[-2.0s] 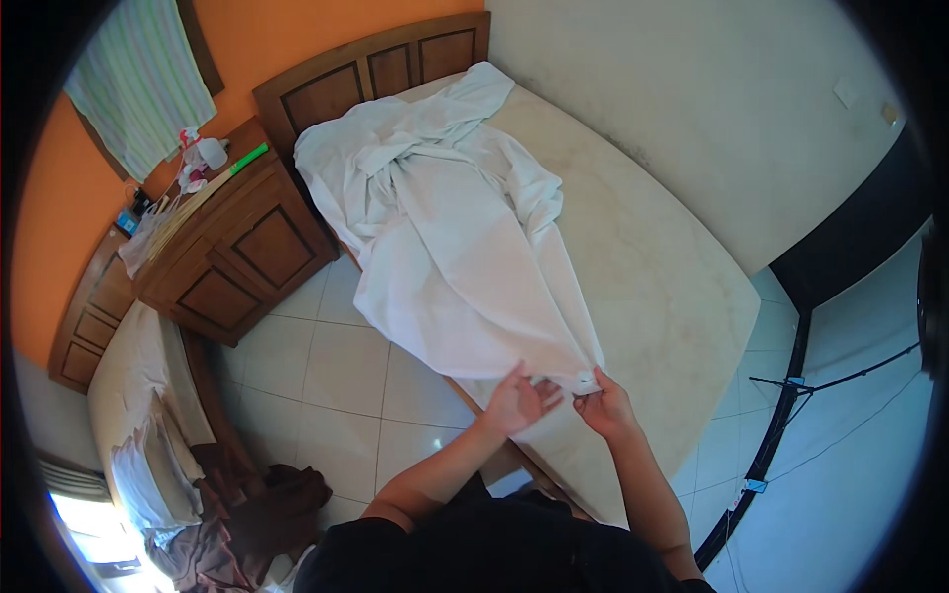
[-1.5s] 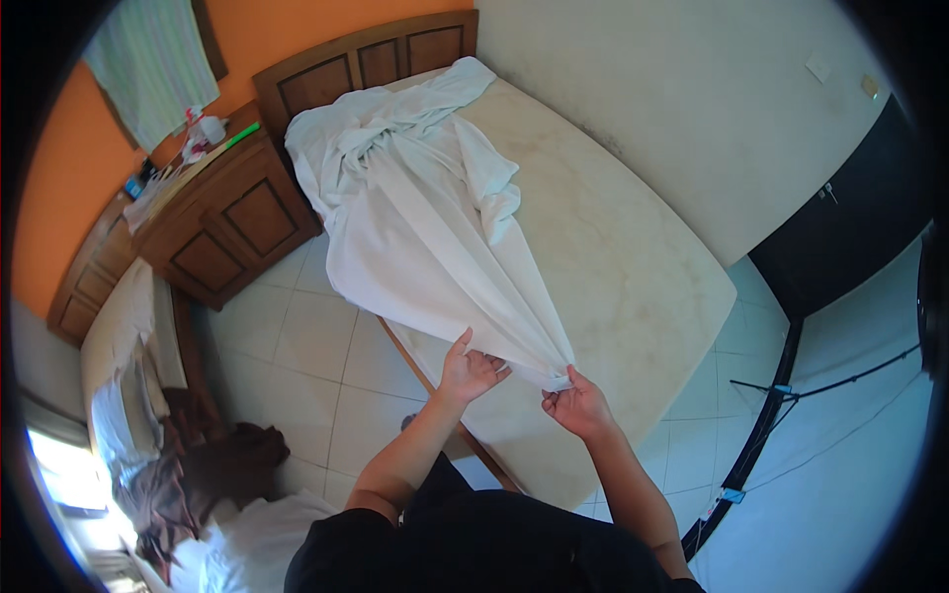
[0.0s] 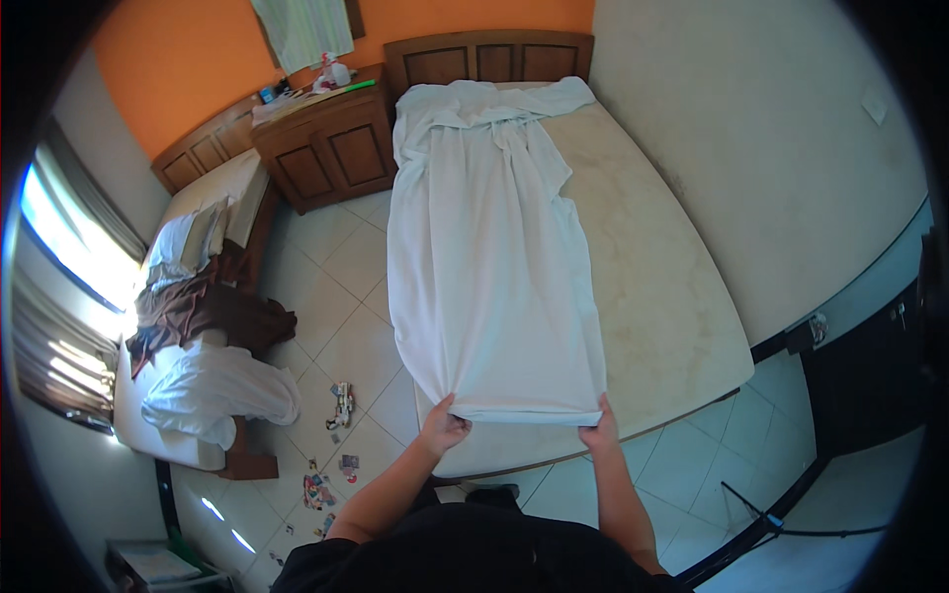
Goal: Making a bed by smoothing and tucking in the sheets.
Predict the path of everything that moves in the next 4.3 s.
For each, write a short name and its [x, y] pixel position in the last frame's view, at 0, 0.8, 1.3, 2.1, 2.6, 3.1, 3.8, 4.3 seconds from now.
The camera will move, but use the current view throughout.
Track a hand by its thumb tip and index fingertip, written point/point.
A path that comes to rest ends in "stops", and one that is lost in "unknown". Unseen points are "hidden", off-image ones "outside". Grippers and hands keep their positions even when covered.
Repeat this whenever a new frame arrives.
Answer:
white fitted bed sheet: [492, 249] [510, 276] [522, 184] [582, 263] [596, 283] [650, 267] [599, 261] [486, 334]
left hand: [453, 391]/[461, 393] [454, 415]/[463, 414] [427, 272]/[440, 262] [480, 438]/[494, 418] [490, 455]/[495, 438] [645, 382]/[638, 374] [566, 320]/[576, 309] [431, 468]/[436, 461]
right hand: [604, 395]/[591, 390] [658, 409]/[647, 401] [683, 253]/[687, 241] [736, 337]/[723, 330] [732, 347]/[721, 342] [670, 398]/[662, 378] [615, 404]/[609, 389] [533, 460]/[530, 455]

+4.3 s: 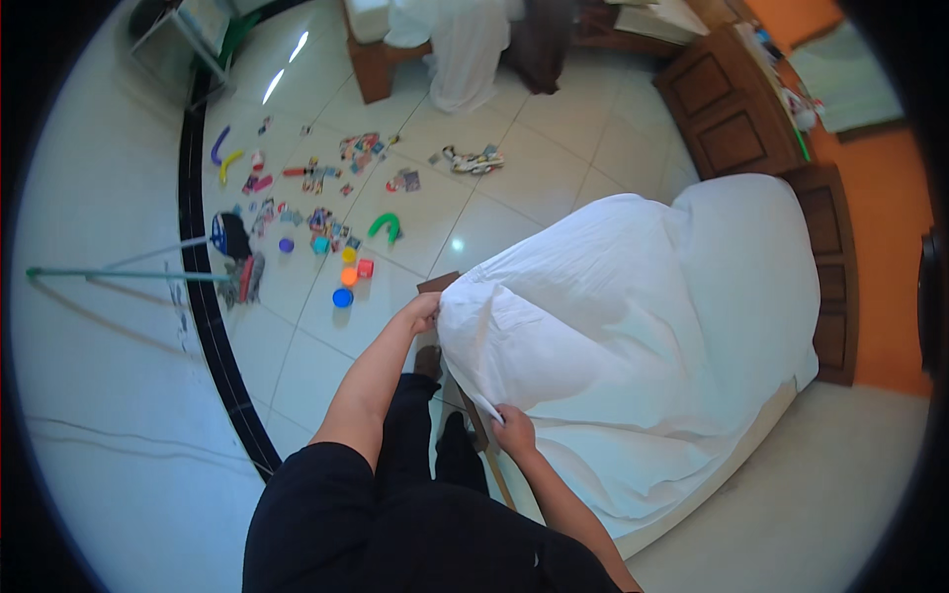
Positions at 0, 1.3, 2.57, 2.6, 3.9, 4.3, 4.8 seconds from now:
white fitted bed sheet: [630, 341] [623, 336] [654, 406] [656, 407] [687, 492] [693, 486] [697, 496]
left hand: [455, 292]/[463, 296] [441, 331]/[449, 335] [532, 463]/[540, 460] [531, 465]/[539, 462] outside outside outside
right hand: [494, 415]/[497, 409] [517, 421]/[516, 413] [518, 489]/[547, 464] [520, 487]/[547, 465] [609, 585]/[619, 580] [641, 562]/[634, 548] [713, 590]/[718, 582]

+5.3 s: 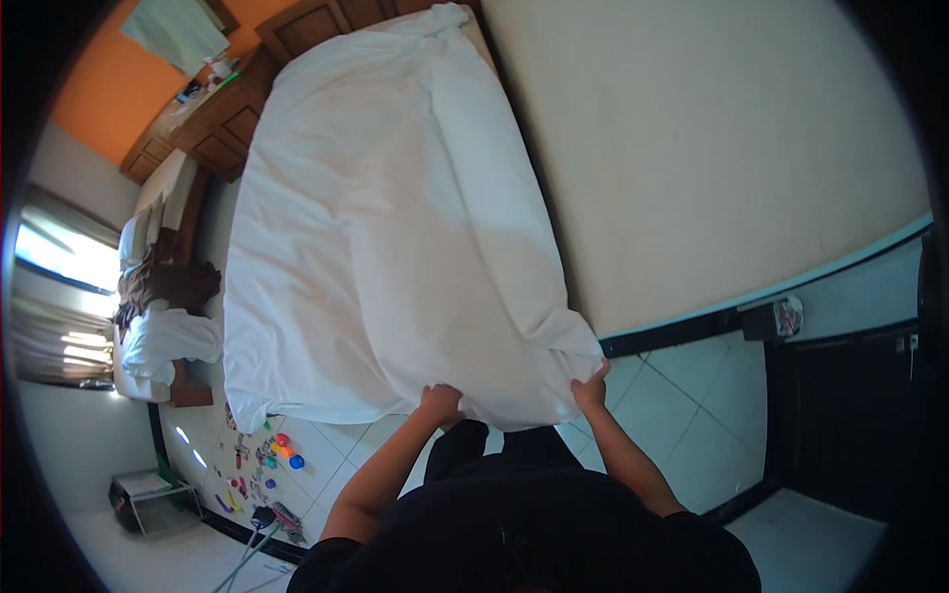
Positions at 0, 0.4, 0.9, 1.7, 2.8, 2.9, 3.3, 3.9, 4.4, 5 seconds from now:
white fitted bed sheet: [393, 245] [387, 248] [373, 236] [418, 257] [422, 278] [426, 276] [371, 243] stops
left hand: [465, 412]/[457, 396] [522, 347]/[520, 347] [482, 366]/[484, 355] [489, 409]/[493, 386] [453, 420]/[453, 415] [461, 414]/[462, 404] [451, 419]/[451, 401] [321, 487]/[310, 480] [259, 510]/[253, 507] [251, 442]/[253, 443]
right hand: [579, 377]/[601, 352] [519, 393]/[510, 377] [484, 333]/[492, 333] [574, 384]/[569, 381] [575, 371]/[577, 379] [574, 354]/[580, 355] [516, 386]/[527, 361] [354, 382]/[353, 365] [254, 426]/[255, 415] [265, 369]/[268, 362]

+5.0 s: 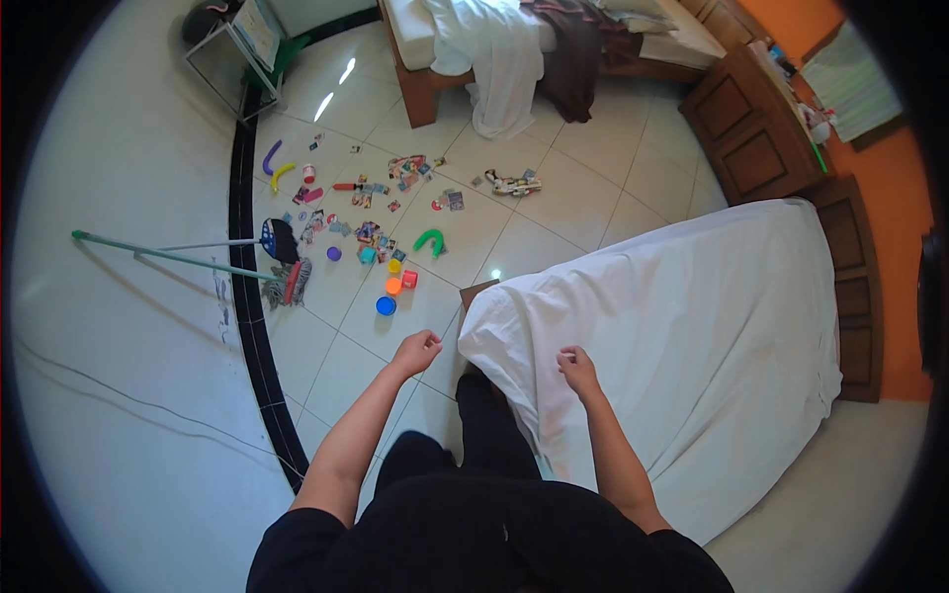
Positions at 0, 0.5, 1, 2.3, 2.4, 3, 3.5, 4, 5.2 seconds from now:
white fitted bed sheet: [675, 348] [643, 308] [635, 300] [637, 302] [689, 396] stops
left hand: [441, 347]/[436, 343] [478, 323]/[475, 326] [489, 320]/[484, 323] [469, 302]/[466, 294] [463, 288]/[461, 277] [470, 209]/[474, 198] [598, 152]/[604, 149] [697, 99]/[701, 99] [815, 148]/[816, 151]
right hand: [559, 357]/[564, 351] [529, 313]/[535, 308] [524, 280]/[528, 281] [534, 295]/[543, 281] [532, 285]/[541, 266] [537, 275]/[550, 264] [640, 267]/[648, 271] [736, 168]/[740, 172] [827, 219]/[830, 223]

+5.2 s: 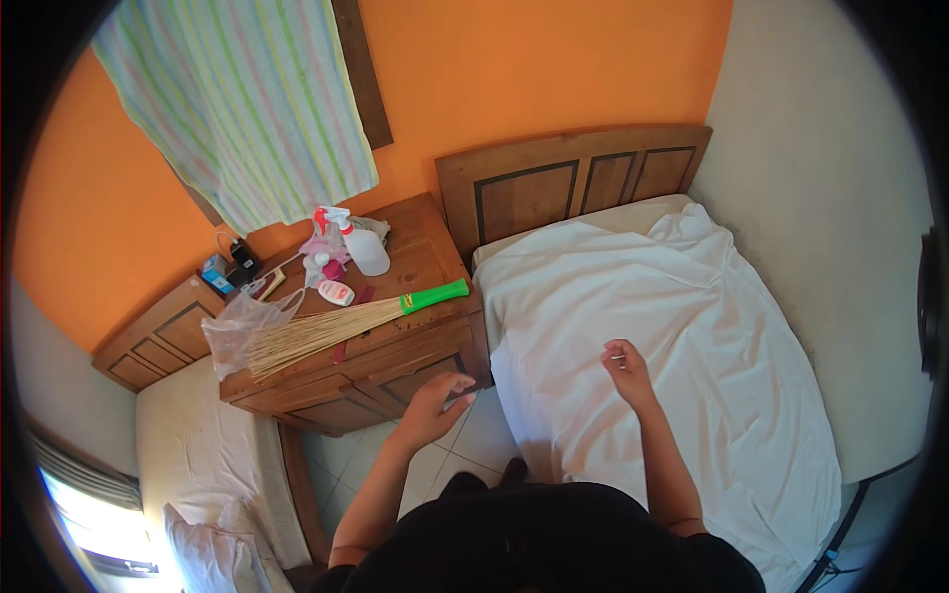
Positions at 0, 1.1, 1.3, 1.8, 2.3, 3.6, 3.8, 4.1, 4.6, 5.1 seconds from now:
white fitted bed sheet: [660, 363] [624, 303] [614, 300] [614, 287] [609, 287] [587, 280] [589, 274] [587, 249] [594, 250] [594, 305]
left hand: [473, 399]/[472, 384] [499, 274]/[493, 268] [508, 282]/[507, 281] [534, 286]/[535, 286] [547, 306]/[554, 316] [489, 230]/[495, 233] [522, 233]/[522, 240] [523, 233]/[528, 242] [519, 280]/[514, 295] [469, 268]/[465, 274]
right hand: [605, 360]/[609, 349] [563, 292]/[567, 289] [542, 272]/[543, 261] [563, 273]/[561, 269] [601, 228]/[598, 218] [565, 224]/[563, 211] [537, 240]/[538, 221] [532, 218]/[546, 222] [571, 197]/[587, 200] [542, 252]/[547, 252]

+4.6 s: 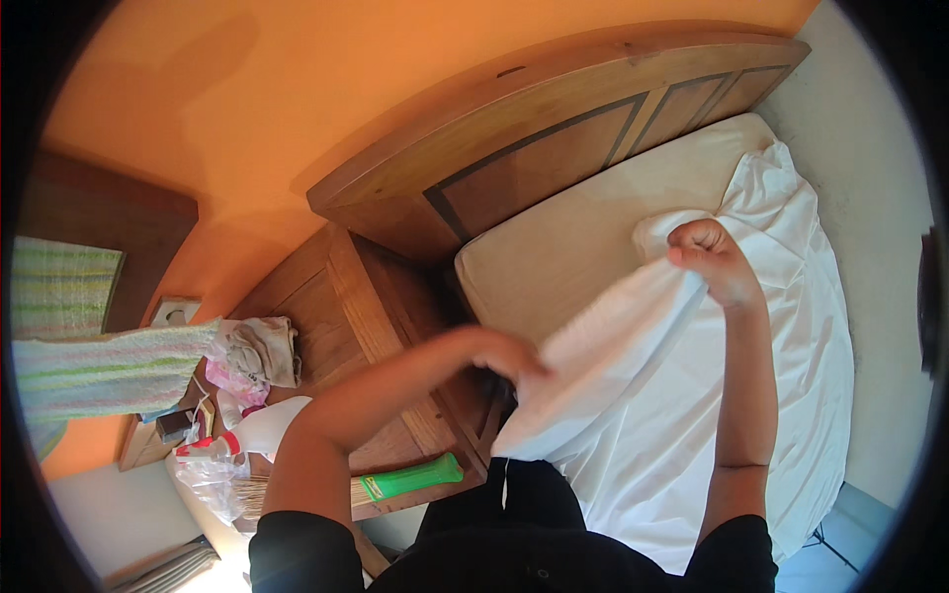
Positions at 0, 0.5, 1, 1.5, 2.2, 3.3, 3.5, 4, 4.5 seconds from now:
white fitted bed sheet: [682, 371] [652, 367] [669, 326] [658, 331] [648, 334] [678, 298] [674, 310] [676, 302] [695, 266]
left hand: [538, 370]/[528, 373] [448, 274]/[443, 282] [441, 265]/[443, 262] [435, 266]/[439, 265] [517, 260]/[482, 240] [598, 253]/[594, 219] [598, 259]/[591, 226] [581, 266]/[577, 232] [592, 260]/[583, 234]
right hand: [663, 257]/[693, 265] [572, 280]/[578, 268] [526, 253]/[535, 245] [526, 214]/[536, 215] [639, 252]/[640, 247] [736, 191]/[765, 195] [730, 182]/[743, 184] [729, 194]/[732, 197] [758, 115]/[774, 112]

